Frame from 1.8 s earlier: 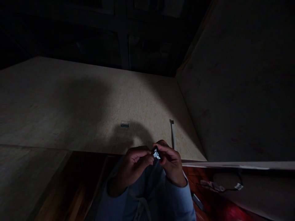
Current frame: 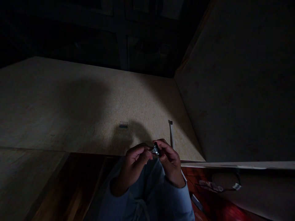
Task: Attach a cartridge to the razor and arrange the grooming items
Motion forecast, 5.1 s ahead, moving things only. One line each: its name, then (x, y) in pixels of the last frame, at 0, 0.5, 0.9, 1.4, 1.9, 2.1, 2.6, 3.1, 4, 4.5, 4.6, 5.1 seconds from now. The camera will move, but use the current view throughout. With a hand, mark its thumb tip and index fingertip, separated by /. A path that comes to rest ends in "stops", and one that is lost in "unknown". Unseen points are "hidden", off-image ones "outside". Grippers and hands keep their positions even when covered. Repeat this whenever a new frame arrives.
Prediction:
silver and black razor handle: (151, 152) (150, 151) (149, 152) (148, 151) (149, 151) (149, 151) (150, 150) (152, 147) (157, 158) (166, 169) (165, 171) (160, 173)
dark razor cartridge: (158, 149) (158, 149) (159, 149) (159, 148) (158, 148) (159, 148) (157, 147) (154, 143) (152, 150) (163, 153) (160, 156) (158, 157)
left hand: (152, 150)/(151, 160) (152, 147)/(153, 156) (154, 148)/(157, 152) (154, 147)/(157, 151) (152, 147)/(155, 152) (152, 147)/(156, 151) (153, 149)/(155, 153) (153, 150)/(153, 149) (162, 158)/(154, 154) (160, 165)/(154, 143) (160, 166)/(155, 144) (160, 164)/(156, 145)
right hand: (161, 154)/(154, 143) (157, 158)/(157, 143) (158, 156)/(157, 145) (159, 155)/(157, 142) (158, 155)/(157, 142) (159, 155)/(158, 143) (160, 155)/(156, 141) (162, 154)/(158, 141) (156, 168)/(153, 160) (166, 167)/(163, 162) (165, 169)/(161, 165) (160, 171)/(154, 174)

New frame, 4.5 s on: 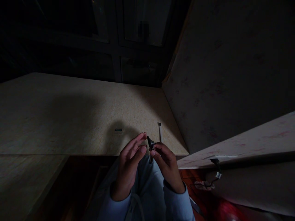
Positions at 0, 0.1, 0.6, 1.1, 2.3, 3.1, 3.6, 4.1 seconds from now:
silver and black razor handle: (152, 153) (151, 154) (147, 156) (148, 151) (171, 146) (135, 143) (134, 153) (134, 154)
dark razor cartridge: (149, 142) (147, 144) (146, 145) (145, 138) (167, 133) (139, 138) (141, 143) (142, 145)
left hand: (145, 147)/(142, 135) (145, 147)/(143, 136) (146, 147)/(144, 138) (137, 140)/(140, 136) (141, 141)/(141, 140) (136, 139)/(138, 147) (137, 143)/(139, 152) (138, 144)/(139, 155)
right hand: (152, 152)/(149, 149) (151, 153)/(148, 151) (147, 154)/(143, 158) (146, 151)/(145, 148) (167, 140)/(168, 140) (142, 144)/(143, 136) (140, 148)/(139, 140) (142, 151)/(140, 141)

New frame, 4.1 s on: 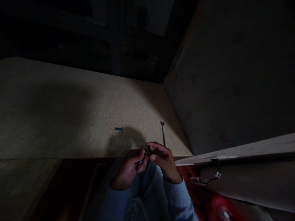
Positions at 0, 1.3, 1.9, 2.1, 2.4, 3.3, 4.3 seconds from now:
silver and black razor handle: (141, 161) (151, 157) (153, 156) (149, 153) (137, 141) (138, 135) (139, 136)
dark razor cartridge: (149, 150) (157, 156) (159, 156) (160, 152) (158, 148) (160, 145) (181, 141)
white toothbrush: (165, 136) (165, 136) (165, 136) (165, 136) (165, 136) (165, 136) (155, 133)
left hand: (146, 149)/(145, 161) (153, 153)/(150, 165) (153, 152)/(149, 167) (149, 148)/(149, 159) (143, 141)/(141, 140) (140, 133)/(139, 134) (158, 140)/(158, 138)
right hand: (150, 157)/(147, 145) (160, 166)/(153, 151) (159, 165)/(156, 148) (161, 159)/(158, 145) (158, 154)/(157, 143) (159, 149)/(159, 140) (186, 144)/(175, 136)

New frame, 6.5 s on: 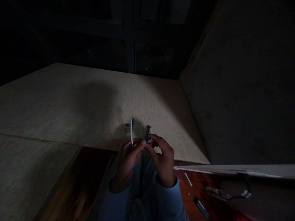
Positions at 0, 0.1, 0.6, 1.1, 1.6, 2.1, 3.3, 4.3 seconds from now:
dark razor cartridge: (148, 141) (147, 140) (145, 148) (146, 152) (162, 136) (159, 138) (199, 141) hidden
white toothbrush: (132, 140) (131, 139) (132, 140) (134, 141) (146, 142) (150, 142) (184, 137) (187, 135)
left hand: (146, 141)/(143, 145) (145, 138)/(142, 146) (144, 141)/(144, 145) (147, 143)/(145, 147) (146, 140)/(154, 154) (152, 142)/(149, 157) (182, 141)/(183, 132) (190, 140)/(186, 133)
right hand: (145, 144)/(147, 136) (145, 144)/(146, 137) (144, 154)/(146, 141) (144, 160)/(144, 143) (160, 141)/(161, 132) (158, 144)/(159, 134) (196, 146)/(194, 138) (197, 144)/(193, 136)

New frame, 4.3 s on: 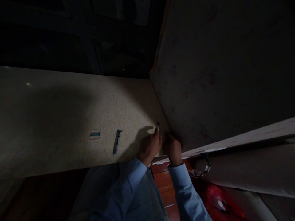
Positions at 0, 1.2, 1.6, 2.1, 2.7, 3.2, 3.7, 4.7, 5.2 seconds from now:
razor cartridge with green strip: (95, 134) (96, 136) (93, 138) (105, 138) (156, 137) (139, 137) (107, 144) (118, 145) (135, 142)
clear plastic cartridge case: (95, 134) (96, 135) (93, 137) (105, 138) (146, 134) stops
left hand: (160, 137)/(157, 130) (98, 139)/(93, 132) (98, 142)/(89, 136) (110, 143)/(104, 135) (144, 137)/(143, 129) (137, 141)/(135, 134) (103, 147)/(105, 143) (114, 149)/(115, 142) (119, 140)/(119, 133)
right hand: (168, 139)/(164, 132) (120, 142)/(117, 140) (99, 139)/(94, 138) (112, 139)/(108, 140) (156, 141)/(156, 141) (143, 139)/(141, 136) (111, 146)/(113, 141) (121, 145)/(120, 142) (141, 142)/(132, 140)

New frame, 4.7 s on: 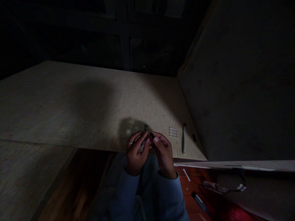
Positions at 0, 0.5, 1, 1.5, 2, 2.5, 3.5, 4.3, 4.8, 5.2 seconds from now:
silver and black razor handle: (144, 141) (144, 131) (138, 143) (148, 149) (146, 154) (147, 152) (149, 147) (154, 148) (152, 142) (170, 138)
razor cartridge with green strip: (152, 137) (169, 138) (162, 139) (153, 148) (152, 153) (153, 152) (155, 145) (160, 146) (159, 135) (170, 126)
left hand: (147, 140)/(149, 134) (145, 133)/(146, 126) (140, 137)/(144, 137) (147, 144)/(145, 159) (145, 150)/(139, 162) (147, 152)/(140, 163) (151, 146)/(145, 159) (155, 148)/(151, 159) (158, 144)/(157, 145) (175, 134)/(171, 133)
right hand: (154, 138)/(151, 134) (177, 139)/(164, 136) (163, 143)/(161, 137) (151, 156)/(152, 142) (153, 164)/(150, 145) (153, 161)/(151, 145) (157, 152)/(152, 139) (161, 152)/(157, 142) (172, 142)/(169, 139) (167, 144)/(165, 146)

